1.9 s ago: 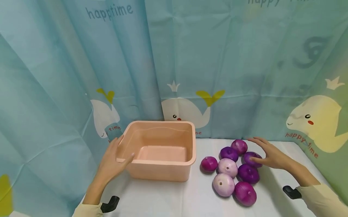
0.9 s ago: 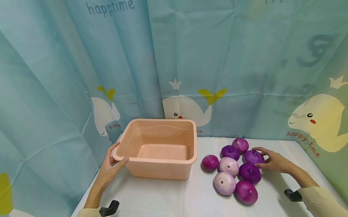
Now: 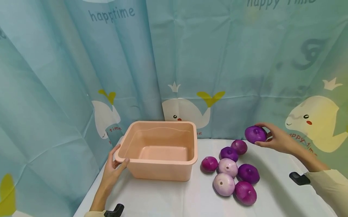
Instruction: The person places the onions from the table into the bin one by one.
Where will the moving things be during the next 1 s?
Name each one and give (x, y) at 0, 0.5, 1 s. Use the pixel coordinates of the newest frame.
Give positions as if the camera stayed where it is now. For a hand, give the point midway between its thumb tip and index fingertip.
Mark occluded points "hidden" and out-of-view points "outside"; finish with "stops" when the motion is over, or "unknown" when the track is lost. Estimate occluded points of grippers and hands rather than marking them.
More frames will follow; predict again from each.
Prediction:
purple and white onion: (256, 134) (250, 124) (221, 118)
right hand: (256, 136) (251, 125) (220, 120)

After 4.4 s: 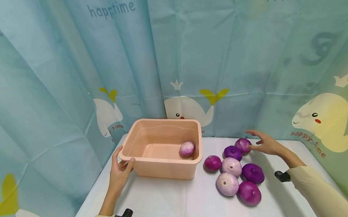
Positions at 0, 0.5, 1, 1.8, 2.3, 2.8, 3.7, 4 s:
small magenta onion: (243, 146) (244, 146) (243, 146) (243, 144) (250, 128) (248, 119) (218, 115) (193, 115)
right hand: (247, 140) (243, 146) (243, 147) (243, 145) (249, 128) (248, 118) (217, 115) (193, 116)

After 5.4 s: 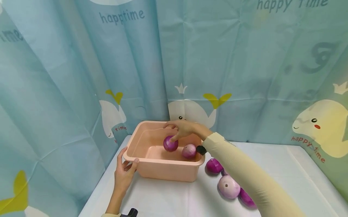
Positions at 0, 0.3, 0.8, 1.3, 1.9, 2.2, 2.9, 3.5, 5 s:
purple and white onion: (254, 177) (254, 177) (254, 177) (254, 177) (254, 177) (254, 177) (254, 176) (254, 173) (255, 124)
right hand: (166, 136) (167, 133) (185, 128) (225, 147) (247, 163) (253, 172) (255, 177) (254, 174) (255, 125)

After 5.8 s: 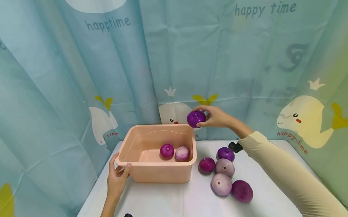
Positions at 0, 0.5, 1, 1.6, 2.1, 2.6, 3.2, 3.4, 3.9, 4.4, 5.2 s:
purple and white onion: (196, 119) (170, 127) (162, 136) (163, 137) (149, 153) stops
right hand: (195, 120) (167, 128) (159, 137) (160, 139) (162, 133) (186, 131) (219, 136) (222, 139) (226, 149) (226, 154) (227, 154)

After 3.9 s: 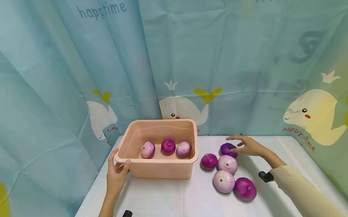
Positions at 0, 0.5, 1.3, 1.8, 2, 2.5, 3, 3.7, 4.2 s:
dark purple onion: (228, 151) (228, 150) (228, 151) (232, 145) (234, 138) (232, 115) (231, 110) (209, 111) (182, 122)
right hand: (229, 146) (229, 151) (230, 151) (231, 145) (233, 138) (233, 115) (232, 110) (208, 111) (180, 122)

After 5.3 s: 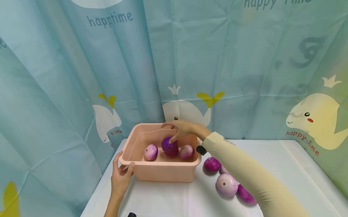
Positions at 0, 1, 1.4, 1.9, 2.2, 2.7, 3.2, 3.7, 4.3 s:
large magenta onion: (246, 195) (246, 195) (246, 195) (246, 195) (246, 195) (249, 192) (249, 192) (250, 192) (249, 160)
right hand: (165, 135) (194, 134) (220, 146) (241, 164) (246, 175) (250, 191) (250, 193) (251, 191) (248, 160)

